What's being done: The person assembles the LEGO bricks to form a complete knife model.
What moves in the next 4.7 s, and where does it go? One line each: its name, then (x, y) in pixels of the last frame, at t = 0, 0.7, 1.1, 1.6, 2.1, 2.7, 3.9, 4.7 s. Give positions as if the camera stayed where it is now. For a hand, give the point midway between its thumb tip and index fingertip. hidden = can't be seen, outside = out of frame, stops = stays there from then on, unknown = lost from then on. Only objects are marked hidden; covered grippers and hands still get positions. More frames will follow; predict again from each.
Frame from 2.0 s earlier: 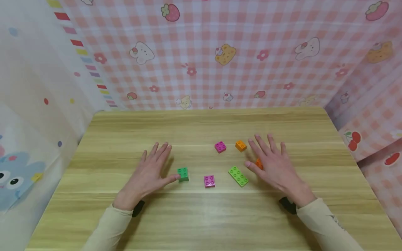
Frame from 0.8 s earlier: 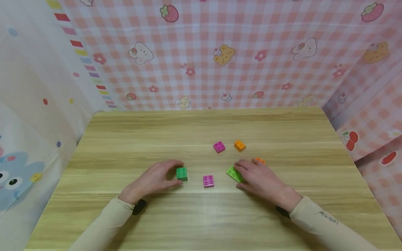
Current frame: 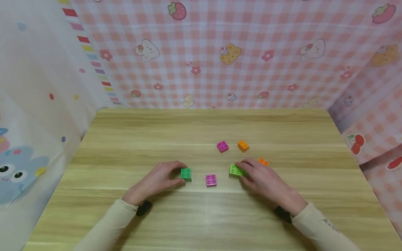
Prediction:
dark green square brick: (186, 174) (193, 180) (193, 180) (193, 181) (193, 184) (193, 185) (195, 189) hidden
long lime green brick: (239, 171) (231, 168) (218, 167) (203, 172) (194, 178) (194, 180) (197, 184) (201, 186)
left hand: (186, 173) (193, 179) (191, 180) (190, 180) (190, 180) (191, 180) (193, 181) (196, 184)
right hand: (236, 169) (228, 166) (216, 166) (201, 171) (193, 176) (192, 178) (195, 183) (209, 177)

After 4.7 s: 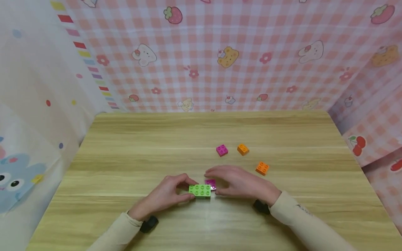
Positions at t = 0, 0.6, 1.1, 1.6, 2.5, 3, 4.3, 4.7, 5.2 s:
magenta square brick: (210, 185) (220, 182) (222, 181) (225, 178) (212, 182) (207, 186) stops
right hand: (209, 182) (215, 181) (218, 180) (220, 176) (209, 179) (203, 184) (202, 187) (211, 166) (219, 151)

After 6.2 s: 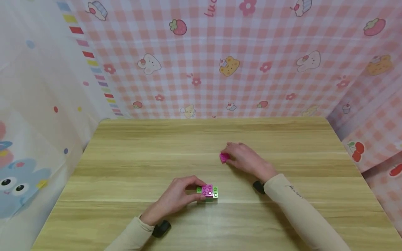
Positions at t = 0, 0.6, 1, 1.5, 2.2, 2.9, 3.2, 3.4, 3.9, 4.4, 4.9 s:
magenta square brick: (224, 158) (230, 158) (232, 163) (227, 169) (221, 178) (216, 185) stops
left hand: (204, 189) (207, 188) (208, 187) (210, 186) stops
right hand: (221, 157) (227, 157) (228, 162) (224, 167) (218, 175) (212, 183) (212, 185) (211, 186) (211, 186) (211, 186) (212, 183)

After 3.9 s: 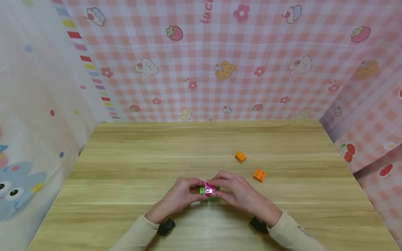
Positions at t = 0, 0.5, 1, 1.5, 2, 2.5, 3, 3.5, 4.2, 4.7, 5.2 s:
orange square brick: (259, 175) (259, 175) (259, 175) (259, 175) (259, 175) (259, 175) (260, 175) (259, 175) (259, 169) (253, 170) (243, 172)
right hand: (207, 187) (208, 188) (208, 184) (209, 186) (228, 177) (247, 171) (255, 171) (254, 171) (254, 167) (247, 167) (238, 169)

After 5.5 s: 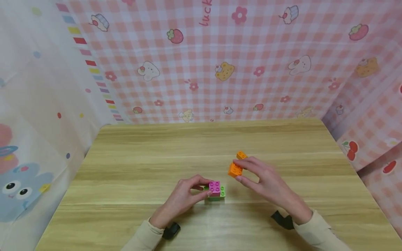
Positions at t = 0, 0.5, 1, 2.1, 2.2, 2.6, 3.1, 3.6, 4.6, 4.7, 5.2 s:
orange square brick: (236, 170) (227, 173) (220, 178) (216, 185) stops
right hand: (233, 169) (225, 172) (218, 177) (214, 184) (213, 185) (213, 186) (217, 176) (234, 156) (238, 156) stops

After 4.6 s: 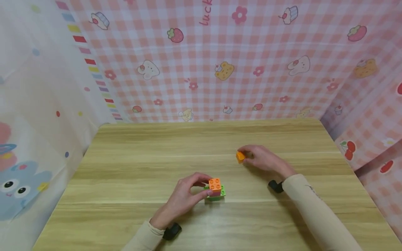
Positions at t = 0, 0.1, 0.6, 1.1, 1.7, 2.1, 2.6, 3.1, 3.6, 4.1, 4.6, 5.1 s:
light orange sloped brick: (241, 156) (241, 158) (240, 161) (238, 162) (235, 163) (232, 165) (229, 168) (220, 174) (215, 178) stops
right hand: (237, 155) (238, 156) (237, 157) (236, 160) (234, 162) (231, 164) (228, 167) (220, 173) (214, 178) (212, 180) stops

